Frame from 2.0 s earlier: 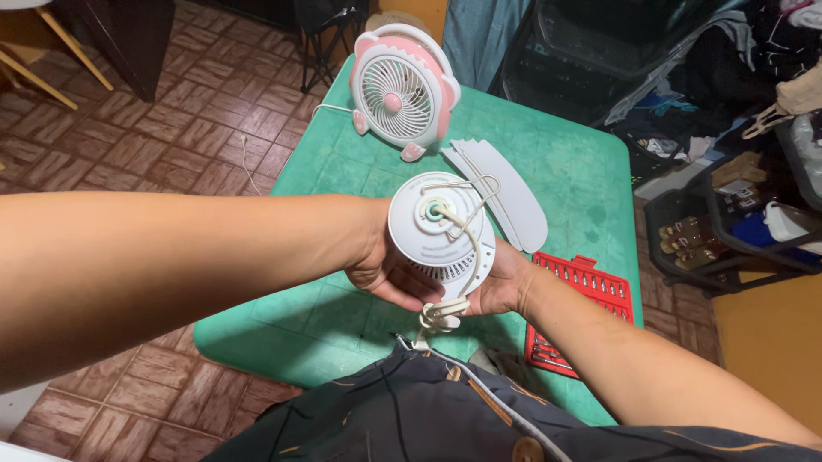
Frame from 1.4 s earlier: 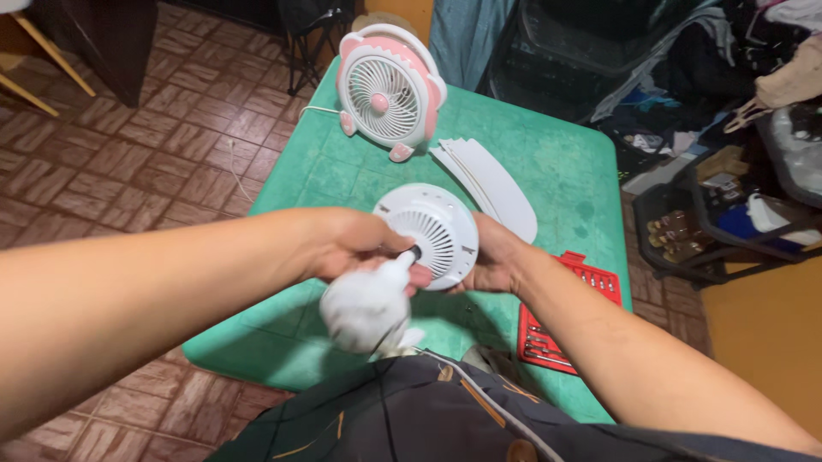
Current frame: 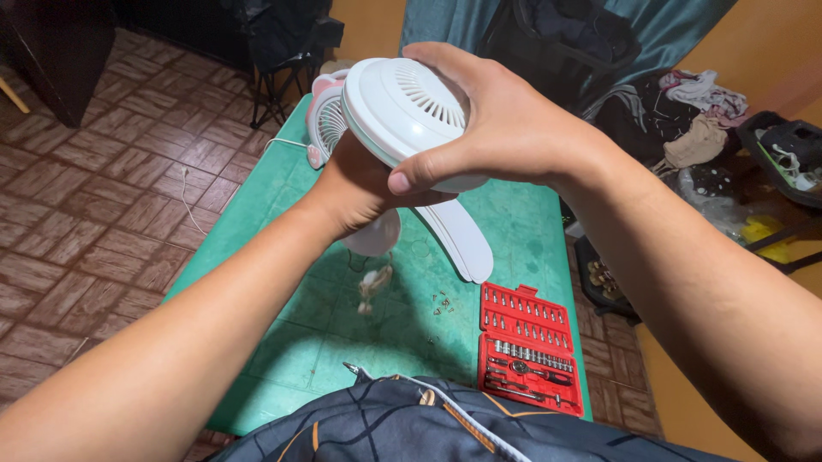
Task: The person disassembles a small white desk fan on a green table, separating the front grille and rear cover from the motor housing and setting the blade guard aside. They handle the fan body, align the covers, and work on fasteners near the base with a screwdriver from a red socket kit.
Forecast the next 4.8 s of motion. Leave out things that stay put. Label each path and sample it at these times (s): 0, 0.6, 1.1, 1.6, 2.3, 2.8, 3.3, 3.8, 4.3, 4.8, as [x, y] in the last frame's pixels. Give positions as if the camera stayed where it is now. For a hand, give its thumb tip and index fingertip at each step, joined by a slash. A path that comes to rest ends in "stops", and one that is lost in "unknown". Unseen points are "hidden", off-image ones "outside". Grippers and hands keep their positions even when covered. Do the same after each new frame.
white fan motor housing with stem and cord: [408, 128] [410, 134] [416, 148] [403, 175] [379, 214] [373, 244] [376, 251] [414, 263] [393, 251] [327, 244]
left hand: [450, 199]/[443, 118] [449, 205]/[434, 127] [446, 225]/[430, 145] [416, 259]/[396, 172] [333, 263]/[316, 209] [343, 255]/[345, 261] [365, 264]/[355, 266] [339, 331]/[326, 325] [285, 296]/[285, 287] [263, 250]/[241, 245]
right hand: [406, 184]/[405, 61] [407, 182]/[405, 79] [421, 185]/[418, 85] [413, 200]/[412, 105] [378, 229]/[384, 158] [372, 240]/[392, 201] [422, 227]/[385, 238] [459, 243]/[411, 249] [431, 227]/[390, 234] [370, 218]/[327, 224]

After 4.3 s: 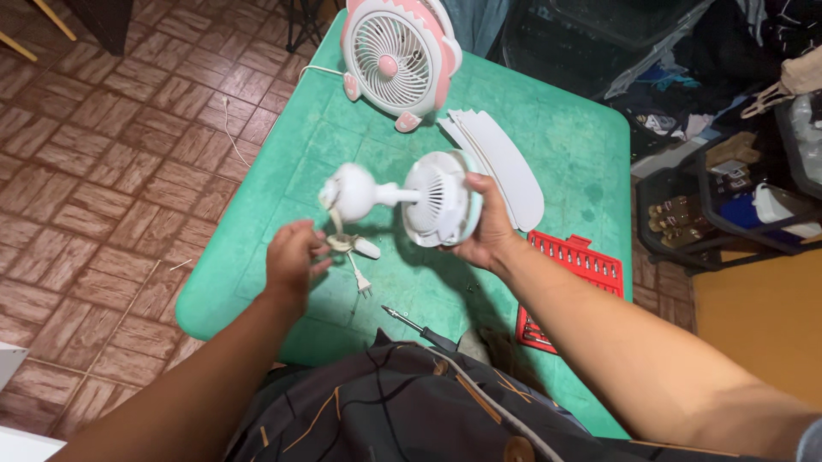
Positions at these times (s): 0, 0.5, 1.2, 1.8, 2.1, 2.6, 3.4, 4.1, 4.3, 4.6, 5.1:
white fan motor housing with stem and cord: [426, 199] [352, 194] [347, 229] [344, 254] [342, 258] [338, 254] [319, 252] [307, 250] [307, 248] [318, 243] [323, 246]
left hand: [316, 240]/[317, 230] [283, 201]/[263, 194] [328, 209]/[258, 195] [348, 237]/[297, 212] [355, 246]/[306, 215] [352, 252]/[311, 207] [311, 281]/[281, 268] [315, 283]/[268, 294] [313, 266]/[268, 266] [315, 258]/[284, 246] [312, 273]/[281, 268]
right hand: [470, 174]/[425, 179] [399, 166]/[354, 169] [397, 195]/[335, 210] [372, 240]/[337, 257] [378, 255]/[364, 267] [455, 290]/[450, 291] [424, 287]/[424, 282] [418, 304]/[405, 297] [408, 303]/[400, 300] [405, 275]/[403, 276] [359, 241]/[359, 237]

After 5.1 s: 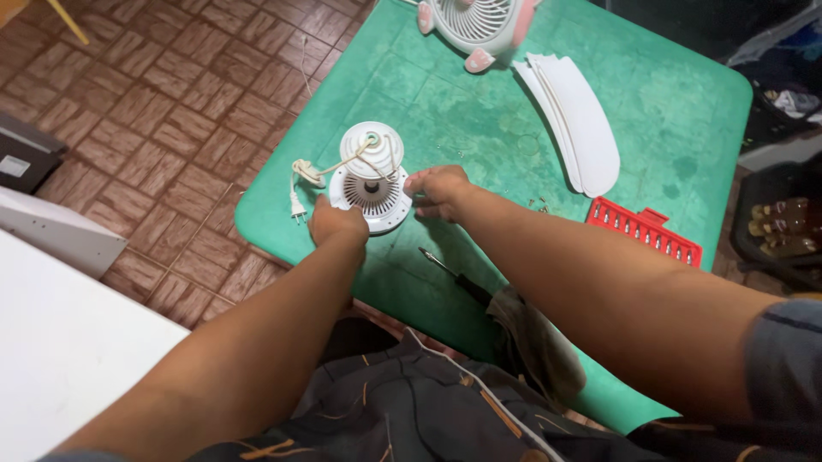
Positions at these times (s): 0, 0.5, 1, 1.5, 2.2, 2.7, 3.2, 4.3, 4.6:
white fan motor housing with stem and cord: [371, 186] [376, 183] [385, 177] [395, 174] [394, 174] [393, 176] [393, 178] [395, 192] [395, 192]
left hand: [357, 211]/[328, 201] [366, 206]/[364, 202] [399, 210]/[406, 203] [409, 210]/[414, 208] [401, 216]/[401, 213] [401, 213]/[395, 213] [401, 211]/[396, 216] [349, 240]/[344, 243] [355, 228]/[350, 220]
right hand: [408, 186]/[410, 183] [410, 183]/[410, 181] [432, 189]/[432, 187] [433, 211]/[429, 210] [451, 209]/[443, 203] [428, 202]/[427, 203] [426, 208]/[423, 209] [479, 230]/[479, 230] [472, 224]/[474, 221]

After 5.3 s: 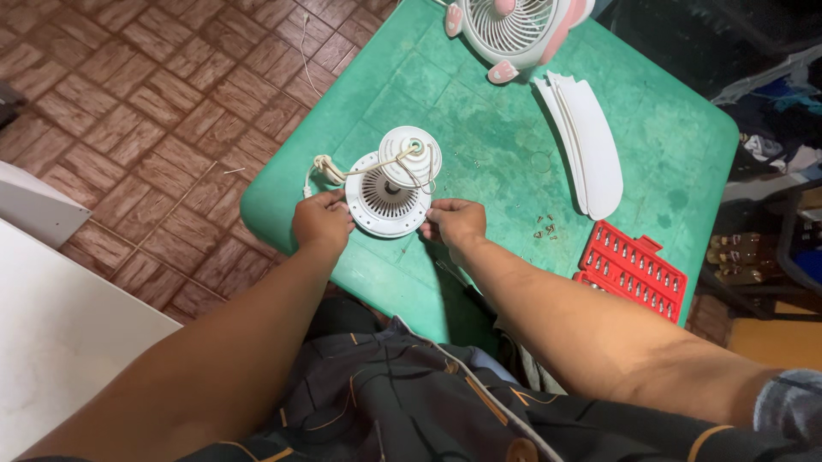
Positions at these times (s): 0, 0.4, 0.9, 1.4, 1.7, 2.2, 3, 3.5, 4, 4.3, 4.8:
white fan motor housing with stem and cord: [392, 187] [388, 191] [386, 192] [387, 190] [397, 197] [399, 183] [399, 183] [399, 183] [399, 183] [415, 177] [413, 181]
left hand: [345, 203]/[346, 191] [337, 203]/[337, 189] [341, 206]/[327, 196] [351, 185]/[347, 185] [358, 185]/[354, 188] [321, 229]/[313, 219] [404, 241]/[410, 245] [414, 251]/[417, 255] [415, 241]/[411, 233] [406, 210]/[390, 154] [401, 219]/[400, 158]
right hand: [430, 212]/[429, 208] [423, 220]/[421, 215] [444, 218]/[444, 216] [417, 197]/[413, 195] [429, 214]/[424, 208] [418, 182]/[418, 179] [417, 248]/[416, 248] [425, 252]/[425, 249] [440, 244]/[441, 245] [450, 240]/[447, 240] [447, 249]/[444, 245]

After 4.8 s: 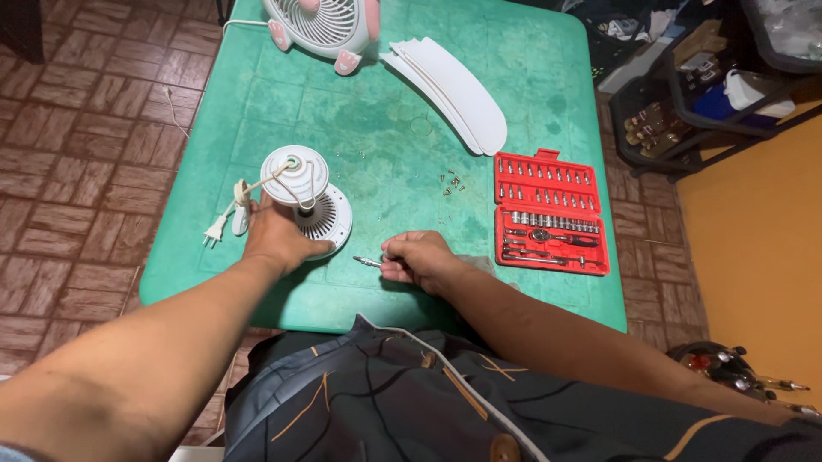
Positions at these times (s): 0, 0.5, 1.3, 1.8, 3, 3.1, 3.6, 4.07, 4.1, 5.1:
left hand: [329, 244]/[298, 186] [331, 243]/[303, 197] [332, 238]/[288, 183] [335, 237]/[302, 183] [341, 235]/[271, 151] [342, 233]/[275, 150] [333, 234]/[342, 237] [339, 235]/[343, 232] [338, 235]/[341, 232] [333, 237]/[320, 237]
right hand: [389, 250]/[385, 248] [380, 245]/[378, 242] [358, 227]/[357, 218] [361, 224]/[359, 217] [364, 212]/[363, 210] [361, 210]/[361, 207] [354, 218]/[352, 216] [355, 214]/[359, 222] [355, 214]/[358, 222] [452, 176]/[449, 169]

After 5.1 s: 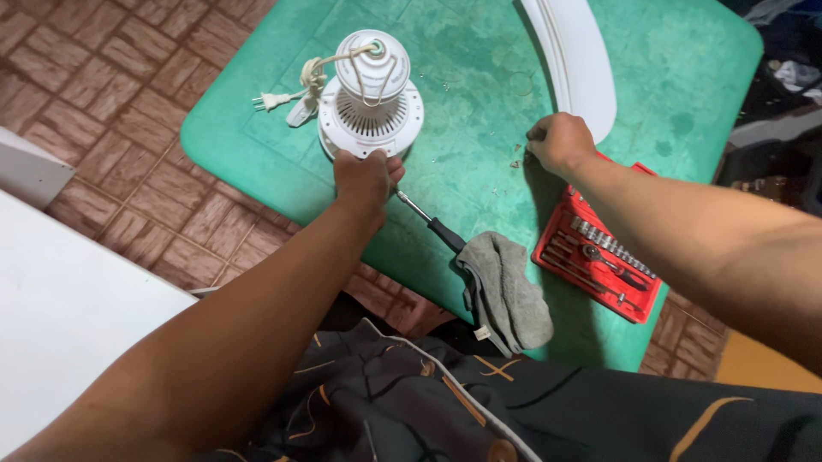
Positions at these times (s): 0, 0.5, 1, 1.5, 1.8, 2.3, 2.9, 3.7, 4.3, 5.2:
small metal screw: hidden hidden hidden hidden [393, 147] hidden hidden hidden hidden [479, 178]
right hand: [532, 143]/[532, 135] [536, 136]/[532, 132] [525, 141]/[518, 134] [422, 125]/[416, 129] [398, 143]/[396, 143] [462, 153]/[468, 146] [464, 156]/[463, 152] [388, 154]/[393, 155] [463, 192]/[465, 189] [474, 182]/[474, 177]

